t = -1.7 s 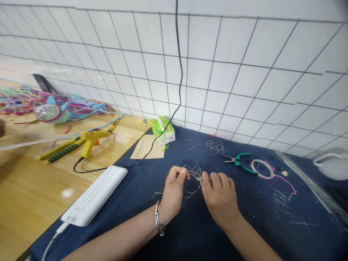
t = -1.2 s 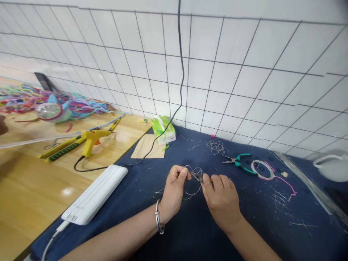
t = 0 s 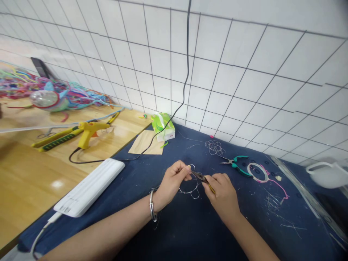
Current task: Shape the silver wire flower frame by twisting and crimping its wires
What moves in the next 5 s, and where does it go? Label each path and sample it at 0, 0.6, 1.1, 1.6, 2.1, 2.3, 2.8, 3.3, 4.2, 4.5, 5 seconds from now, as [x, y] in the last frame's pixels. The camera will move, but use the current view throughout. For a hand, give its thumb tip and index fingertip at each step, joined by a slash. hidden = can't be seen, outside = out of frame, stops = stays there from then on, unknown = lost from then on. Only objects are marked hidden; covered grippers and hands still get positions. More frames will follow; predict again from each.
silver wire flower frame: [190, 183] [190, 181] [190, 180] [190, 179] [192, 182] [191, 179] [193, 178] [195, 177] [195, 178] [197, 180] [201, 186]
yellow-handled pliers: [204, 181] [202, 179] [202, 178] [202, 178] [205, 177] [205, 178] [205, 178] [207, 178] [208, 179] [209, 178] [219, 183]
left hand: [190, 168]/[190, 173] [188, 168]/[189, 172] [188, 168]/[190, 172] [187, 168]/[189, 173] [188, 169]/[191, 172] [186, 167]/[188, 171] [189, 170]/[190, 173] [189, 170]/[191, 173] [191, 171]/[193, 173] [190, 169]/[192, 172] [196, 176]/[198, 180]
right hand: [207, 183]/[205, 178] [207, 184]/[206, 176] [206, 184]/[206, 176] [206, 185]/[206, 176] [209, 183]/[209, 175] [209, 184]/[209, 175] [211, 184]/[210, 174] [212, 184]/[211, 174] [213, 185]/[212, 176] [213, 183]/[212, 176] [212, 184]/[213, 182]

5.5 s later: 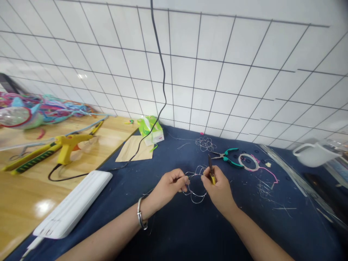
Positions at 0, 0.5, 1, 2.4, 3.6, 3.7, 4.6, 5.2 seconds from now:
yellow-handled pliers: [212, 175] [213, 174] [215, 174] [203, 185] stops
left hand: [188, 178]/[189, 183] [189, 181]/[186, 182] [190, 181]/[191, 185] stops
right hand: [206, 176]/[206, 175] [205, 177]/[206, 176] [206, 177]/[207, 176] [208, 192]/[205, 180] [205, 194]/[206, 188] [205, 195]/[206, 187] [209, 193]/[207, 182] [211, 193]/[208, 183]

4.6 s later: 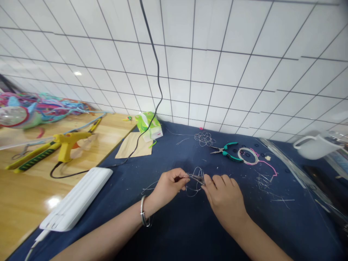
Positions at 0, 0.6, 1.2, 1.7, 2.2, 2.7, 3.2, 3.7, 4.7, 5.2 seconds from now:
yellow-handled pliers: [202, 181] [202, 181] [202, 180] [202, 181] [212, 177] [215, 173] [215, 173] [215, 173] [212, 177] [218, 169]
left hand: [189, 179]/[188, 181] [187, 178]/[189, 182] [186, 178]/[190, 181] [186, 179]/[189, 181] [187, 176]/[188, 174] [189, 180]/[191, 177] [191, 179]/[192, 180] [192, 181]/[194, 181] [189, 178]/[190, 179] [189, 178]/[191, 174]
right hand: [207, 187]/[205, 176] [209, 187]/[206, 177] [206, 187]/[205, 177] [207, 186]/[205, 177] [210, 179]/[210, 171] [208, 179]/[203, 178] [202, 186]/[201, 194] [201, 188]/[199, 195] [210, 183]/[212, 170] [220, 172]/[216, 167]

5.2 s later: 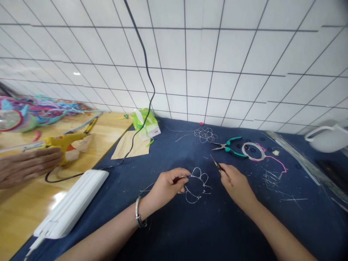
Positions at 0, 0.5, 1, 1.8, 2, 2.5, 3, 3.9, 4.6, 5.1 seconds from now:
silver wire flower frame: [196, 186] [191, 189] [192, 191] [195, 190] [195, 191] [195, 191] [195, 192] [191, 196] [190, 198] [190, 199]
yellow-handled pliers: [220, 168] [209, 186] [202, 189] [203, 188] [203, 189] [203, 189] [202, 189] [200, 192] stops
left hand: [187, 180]/[190, 175] [185, 180]/[187, 180] [187, 182]/[189, 179] [187, 185]/[188, 185] stops
right hand: [223, 172]/[218, 166] [208, 192]/[202, 183] [205, 197]/[205, 186] [206, 196]/[207, 187] [206, 196]/[207, 188] [207, 194]/[207, 189] [205, 196]/[205, 187] [205, 199]/[205, 191] [205, 198]/[205, 193] [206, 200]/[207, 196]

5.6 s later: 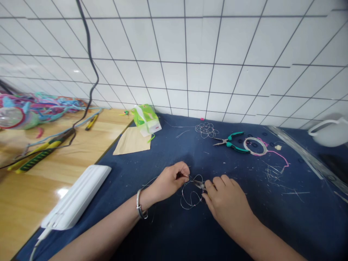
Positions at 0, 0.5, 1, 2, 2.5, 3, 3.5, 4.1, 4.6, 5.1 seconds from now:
silver wire flower frame: [191, 193] [192, 193] [192, 193] [188, 199] [187, 201] [188, 199] [184, 195] [183, 194] stops
yellow-handled pliers: [202, 186] [202, 187] [202, 186] [210, 187] [210, 188] [209, 184] [205, 179] [203, 179] stops
right hand: [207, 193]/[208, 187] [209, 193]/[210, 190] [210, 193]/[210, 190] [210, 194]/[208, 187] [210, 195]/[209, 191] [210, 191]/[207, 189] [205, 186]/[203, 184] [204, 184]/[203, 184] [205, 182]/[203, 182] [204, 182]/[202, 180]

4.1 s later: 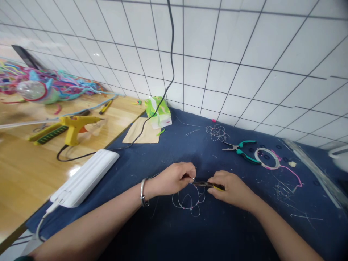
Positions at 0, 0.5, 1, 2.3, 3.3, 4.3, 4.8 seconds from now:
silver wire flower frame: [189, 197] [189, 196] [189, 195] [187, 187] [177, 169] [178, 178] [180, 177]
yellow-handled pliers: [210, 185] [210, 184] [210, 184] [217, 175] [222, 176] stops
left hand: [190, 178]/[193, 181] [190, 176]/[193, 179] [189, 176]/[192, 178] [186, 171]/[188, 171] [174, 155]/[175, 154] [180, 162]/[182, 163] [182, 160]/[185, 163]
right hand: [211, 190]/[210, 190] [212, 188]/[209, 188] [211, 189]/[209, 186] [216, 180]/[215, 172] [148, 186]/[149, 181] [184, 202]/[178, 203] [160, 225]/[158, 227]

